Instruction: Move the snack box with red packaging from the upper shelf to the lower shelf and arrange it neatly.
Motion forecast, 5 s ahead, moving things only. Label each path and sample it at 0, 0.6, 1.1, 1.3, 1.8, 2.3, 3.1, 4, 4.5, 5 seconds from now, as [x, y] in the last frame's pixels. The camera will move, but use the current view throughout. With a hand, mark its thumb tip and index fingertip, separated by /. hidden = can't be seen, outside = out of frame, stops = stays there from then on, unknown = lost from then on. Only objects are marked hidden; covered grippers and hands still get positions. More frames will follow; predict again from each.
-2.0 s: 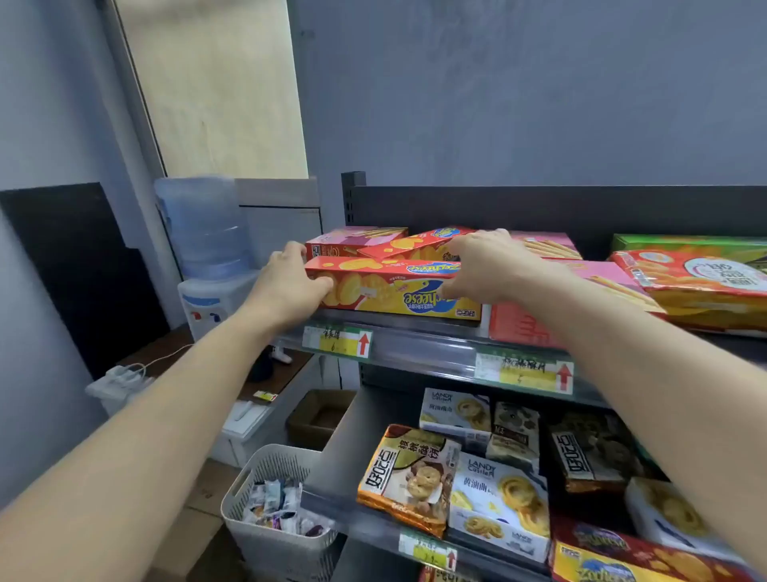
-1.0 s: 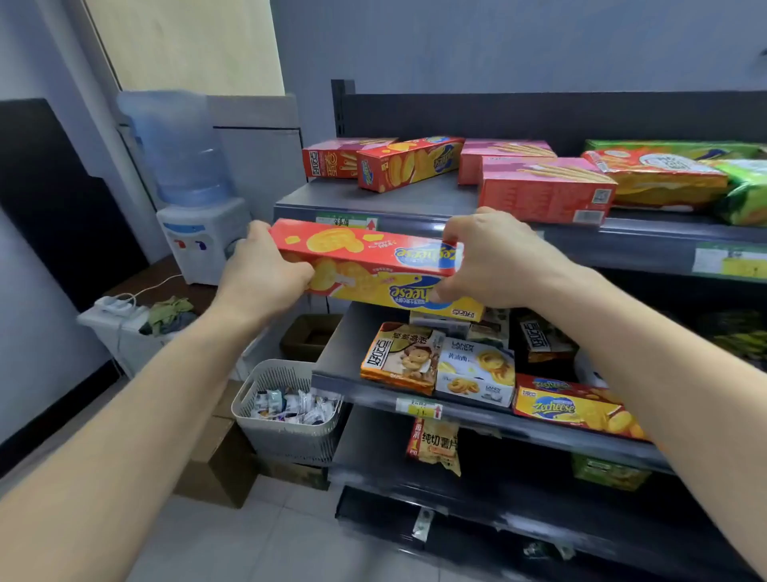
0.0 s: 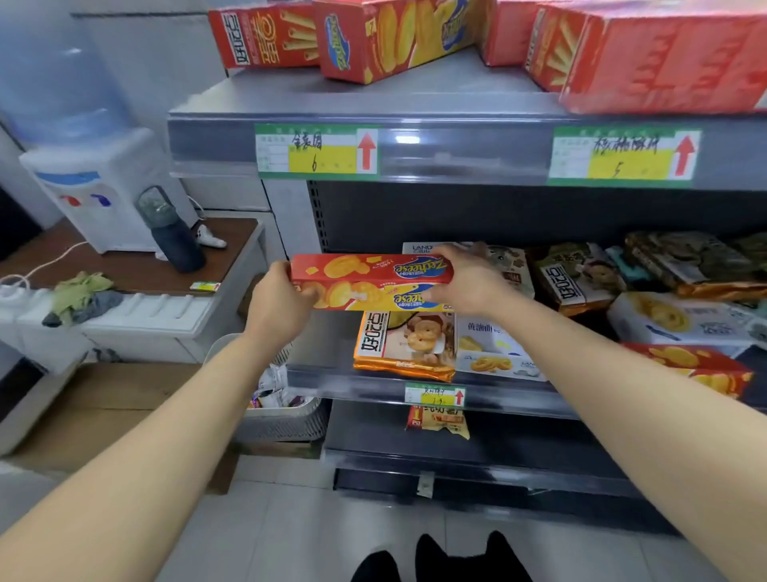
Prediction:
red Zecheese snack box: [372, 281] [322, 264] [357, 261] [371, 263] [395, 264] [393, 270] [405, 278] stops
red Zecheese snack box: [693, 366] [693, 366] [693, 366] [693, 366] [693, 366] [693, 366] [693, 366] [664, 375] [697, 387] [577, 374]
left hand: [313, 284]/[297, 271] [279, 270]/[259, 255] [313, 262]/[300, 252] [327, 262]/[315, 254] [353, 265]/[341, 253] [352, 270]/[342, 261] [493, 276]/[492, 268] [586, 351]/[563, 354] [602, 356]/[602, 364] [468, 360]/[470, 352]
right hand: [420, 292]/[430, 246] [369, 272]/[390, 235] [398, 266]/[416, 240] [407, 268]/[427, 246] [444, 266]/[454, 253] [455, 276]/[457, 263] [558, 286]/[562, 288] [732, 364]/[732, 376] outside [684, 355]/[686, 361]

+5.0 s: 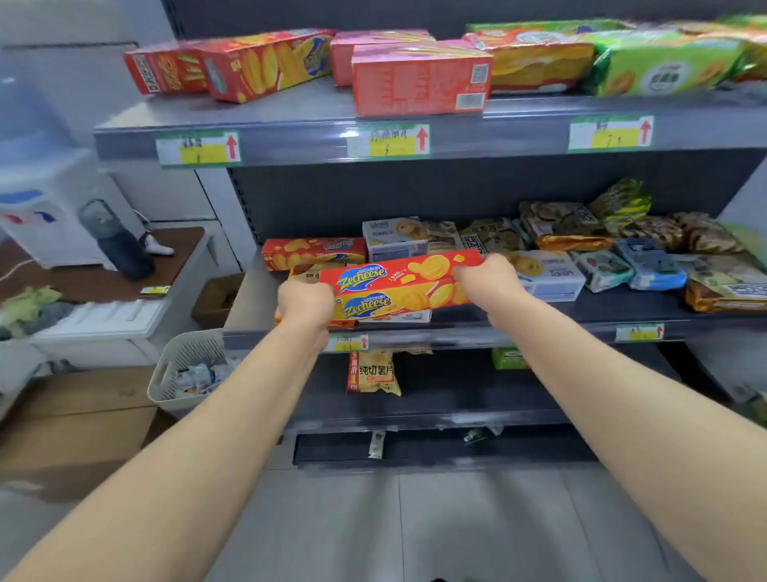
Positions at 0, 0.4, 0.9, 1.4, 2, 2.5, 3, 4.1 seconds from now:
red Zecheese snack box: [395, 287] [325, 252] [313, 237] [312, 232] [311, 235] [318, 236] stops
left hand: [329, 288]/[333, 284] [253, 256]/[252, 249] [259, 246]/[259, 228] [265, 240]/[260, 227] [263, 240]/[257, 225] [291, 238]/[294, 213] [273, 114]/[276, 72] [254, 56]/[216, 51]
right hand: [459, 267]/[463, 271] [382, 239]/[391, 238] [359, 228]/[361, 225] [348, 227]/[344, 225] [344, 230]/[351, 222] [349, 225]/[350, 206] [340, 111]/[342, 74] [266, 15]/outside

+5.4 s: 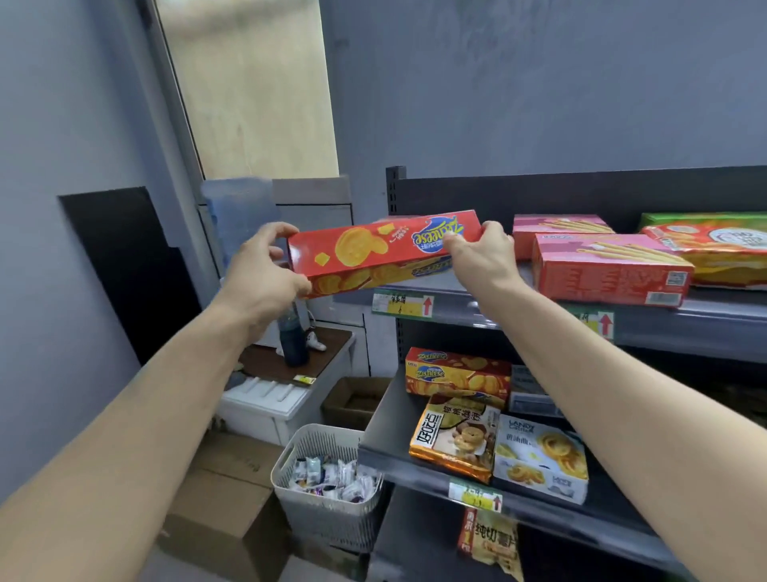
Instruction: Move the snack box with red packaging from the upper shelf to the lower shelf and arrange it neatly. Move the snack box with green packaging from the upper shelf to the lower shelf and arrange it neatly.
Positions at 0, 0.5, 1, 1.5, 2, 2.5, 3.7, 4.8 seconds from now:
red Zecheese snack box: [383, 252] [347, 374] [419, 400] [375, 401] [364, 412] [440, 426] [450, 411] [448, 409]
orange walnut cookie pack: [455, 437] [455, 437] [455, 437] [455, 437] [458, 431] [549, 450] [551, 441] [551, 441]
white Landy butter cookie box: [541, 457] [541, 457] [541, 457] [541, 457] [541, 457] [625, 459] [643, 465] [643, 465]
left hand: [310, 285]/[303, 231] [263, 426]/[276, 367] [355, 422]/[356, 374] [325, 401]/[323, 377] [317, 413]/[318, 388] [389, 418]/[388, 397] [404, 399]/[396, 385] [542, 285]/[543, 268]
right hand: [452, 227]/[473, 228] [418, 375]/[451, 356] [474, 412]/[478, 408] [416, 410]/[424, 400] [401, 418]/[405, 412] [476, 432]/[479, 428] [479, 421]/[486, 414] [577, 283]/[576, 258]

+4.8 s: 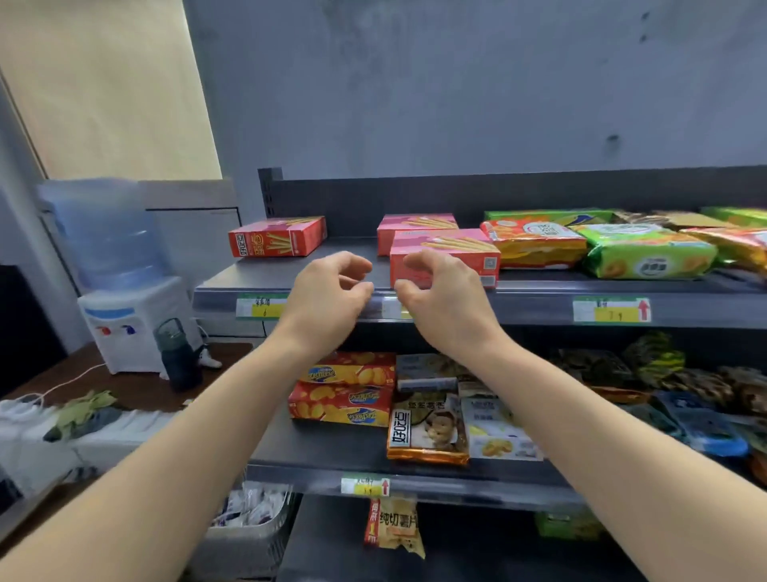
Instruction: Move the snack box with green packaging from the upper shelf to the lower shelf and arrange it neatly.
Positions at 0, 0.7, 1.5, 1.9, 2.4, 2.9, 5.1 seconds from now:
green Zecheese snack box: [549, 217] [549, 217] [549, 217] [549, 217] [544, 222] [541, 204] [326, 416]
left hand: [371, 275]/[374, 260] [607, 220]/[618, 211] [555, 178]/[553, 173] [517, 186]/[505, 188] [513, 210]/[495, 211] [494, 187]/[490, 189] [259, 419]/[260, 400]
right hand: [396, 271]/[400, 250] [663, 224]/[678, 202] [625, 183]/[624, 181] [591, 187]/[595, 196] [580, 188]/[585, 193] [582, 181]/[585, 180] unknown

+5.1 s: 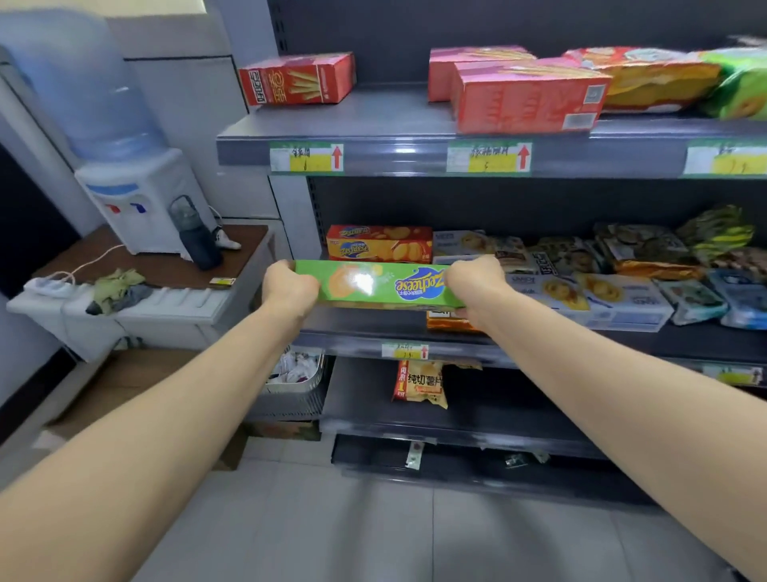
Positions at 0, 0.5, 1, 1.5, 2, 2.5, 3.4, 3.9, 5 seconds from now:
green Zecheese snack box: [374, 284] [375, 268] [374, 254] stops
left hand: [308, 285]/[306, 268] [320, 278]/[313, 258] [328, 260]/[324, 246] [329, 260]/[329, 248] [370, 263]/[372, 248] [683, 189]/[710, 156] outside outside outside

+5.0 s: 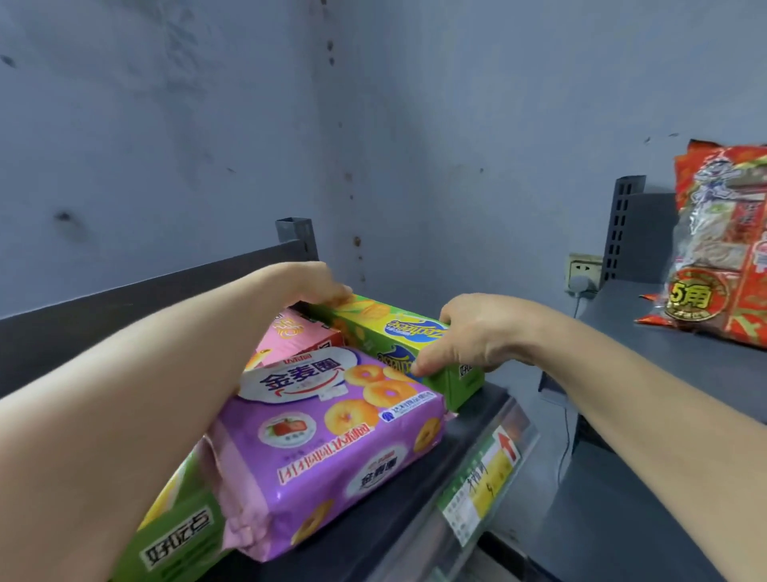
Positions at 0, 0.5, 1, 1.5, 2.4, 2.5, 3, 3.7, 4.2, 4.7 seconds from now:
green and yellow Zecheese snack box: [393, 340] [391, 292] [385, 344] hidden hidden hidden hidden hidden hidden hidden
left hand: [352, 288]/[325, 293] [318, 250]/[307, 252] [110, 327]/[137, 306] unknown
right hand: [408, 369]/[443, 356] [446, 328]/[441, 279] [508, 368]/[548, 246] unknown

